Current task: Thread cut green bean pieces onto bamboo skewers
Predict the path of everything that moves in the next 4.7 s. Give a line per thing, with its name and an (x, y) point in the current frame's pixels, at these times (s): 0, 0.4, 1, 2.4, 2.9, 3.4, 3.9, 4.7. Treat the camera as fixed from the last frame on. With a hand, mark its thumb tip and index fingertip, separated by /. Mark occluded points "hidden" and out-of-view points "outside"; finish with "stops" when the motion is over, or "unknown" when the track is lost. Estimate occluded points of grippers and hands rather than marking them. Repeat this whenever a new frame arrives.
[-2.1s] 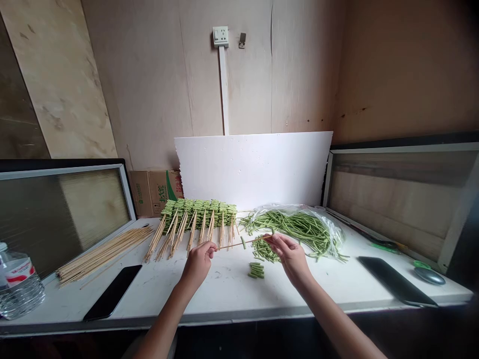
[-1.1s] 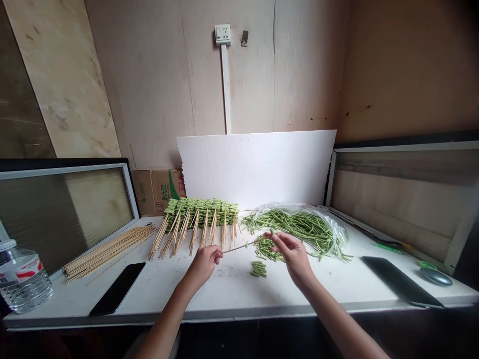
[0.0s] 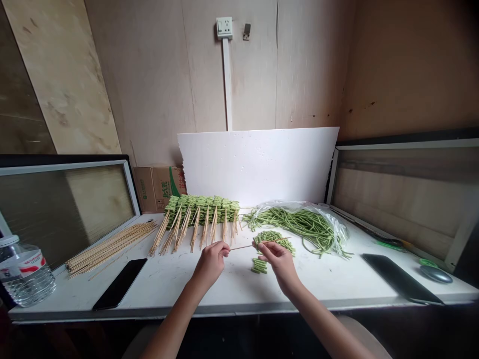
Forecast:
bamboo skewer: (242, 247) (234, 239) (237, 239) (244, 242) stops
cut green bean piece: (255, 245) (246, 232) (249, 234) (251, 239) stops
left hand: (222, 250)/(229, 254) (218, 246)/(223, 248) (219, 246)/(224, 249) (221, 247)/(226, 252) (220, 248)/(225, 253) (220, 249)/(225, 254) (214, 251)/(224, 248) (212, 252)/(223, 252)
right hand: (260, 244)/(257, 245) (259, 268)/(261, 268) (261, 260)/(260, 263) (285, 229)/(281, 227) (284, 230)/(279, 231) (282, 230)/(278, 232) (280, 231)/(276, 231) (280, 236)/(279, 235)

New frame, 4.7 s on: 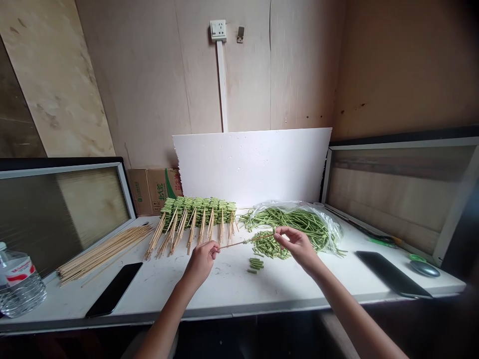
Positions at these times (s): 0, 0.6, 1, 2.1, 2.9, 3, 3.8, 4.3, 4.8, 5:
cut green bean piece: (274, 232) (262, 240) (257, 244) (247, 238) (252, 244) (251, 243) (244, 237) stops
left hand: (209, 253)/(219, 253) (213, 252)/(224, 251) (214, 254)/(226, 253) (215, 248)/(220, 252) (218, 251)/(224, 255) (217, 250)/(223, 254) (212, 246)/(217, 249) stops
right hand: (275, 235)/(275, 235) (263, 241)/(261, 238) (259, 246)/(259, 231) (259, 265)/(258, 269) (254, 248)/(254, 252) (256, 245)/(255, 249) (276, 230)/(271, 231) stops

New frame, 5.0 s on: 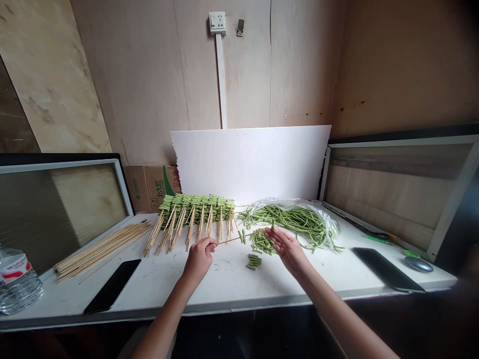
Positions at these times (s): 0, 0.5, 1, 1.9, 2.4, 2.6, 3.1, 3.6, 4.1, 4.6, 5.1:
cut green bean piece: (240, 236) (241, 237) (240, 238) (239, 239) (239, 241) (239, 240) (243, 242) (248, 245) (240, 235) stops
cut green bean piece: (244, 235) (245, 237) (244, 238) (243, 239) (242, 239) (242, 239) (247, 242) (251, 245) (243, 234) stops
cut green bean piece: (272, 227) (272, 228) (272, 229) (268, 230) (267, 232) (267, 232) (256, 241) (253, 245) (245, 233) stops
left hand: (211, 244)/(217, 248) (206, 249)/(216, 247) (202, 252)/(215, 248) (202, 251)/(215, 248) (203, 252)/(216, 249) (204, 251)/(214, 248) (207, 251)/(219, 249) (212, 255)/(224, 253) (210, 248)/(218, 247) (212, 249)/(220, 247) (214, 246)/(219, 247)
right hand: (274, 228)/(270, 229) (274, 229)/(271, 230) (273, 231)/(269, 232) (270, 234)/(266, 234) (268, 236)/(265, 235) (268, 236)/(265, 235) (259, 242)/(256, 241) (255, 246)/(253, 247) (250, 259)/(249, 257) (254, 260)/(250, 264) (276, 234)/(274, 233)

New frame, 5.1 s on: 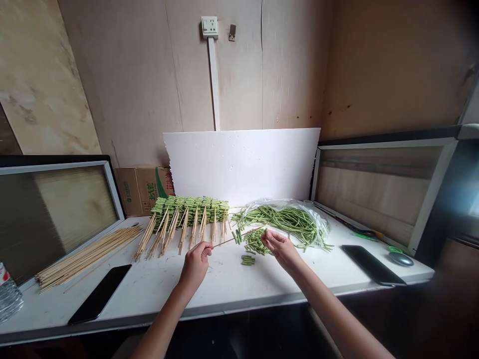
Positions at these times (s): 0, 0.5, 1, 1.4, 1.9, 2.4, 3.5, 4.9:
cut green bean piece: (266, 230) (266, 231) (266, 231) (266, 231) (265, 232) (264, 231) (253, 241) (238, 232)
right hand: (268, 234)/(266, 234) (269, 232)/(266, 230) (269, 231)/(265, 231) (269, 232)/(265, 230) (266, 234)/(265, 231) (268, 232)/(264, 230) (255, 240)/(254, 244) (249, 258)/(246, 256)

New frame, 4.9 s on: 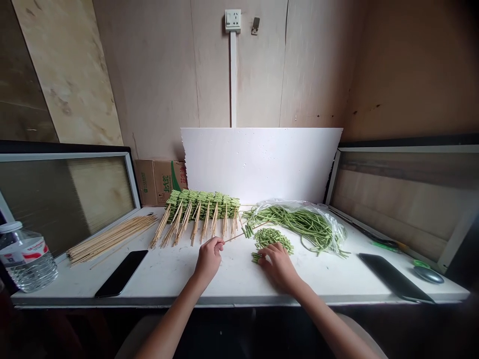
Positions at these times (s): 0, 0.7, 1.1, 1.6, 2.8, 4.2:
cut green bean piece: hidden hidden (266, 249) (281, 232) (274, 237) (271, 238)
right hand: (261, 257)/(257, 255) (262, 259)/(261, 257) (264, 248)/(264, 248) (283, 234)/(278, 232) (278, 237)/(274, 236) (274, 237)/(271, 237)

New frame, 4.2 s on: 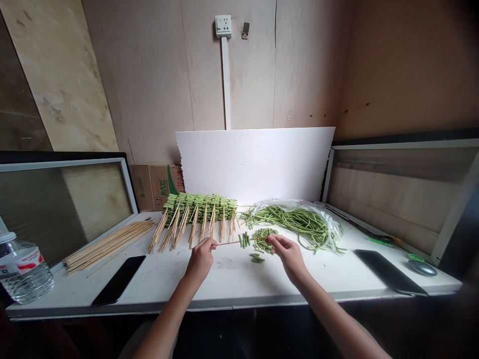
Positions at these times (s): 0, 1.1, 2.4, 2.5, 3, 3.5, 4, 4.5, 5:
cut green bean piece: (267, 238) (258, 244) hidden hidden hidden hidden hidden hidden hidden
cut green bean piece: hidden hidden hidden hidden (265, 247) (277, 231) (276, 232) (274, 234) (273, 235)
right hand: (270, 237)/(267, 237) (260, 245)/(258, 245) (256, 254)/(256, 249) (258, 256)/(259, 254) (263, 248)/(264, 247) (279, 234)/(275, 230) (278, 234)/(272, 232) (276, 236)/(273, 236) (275, 236)/(271, 235)

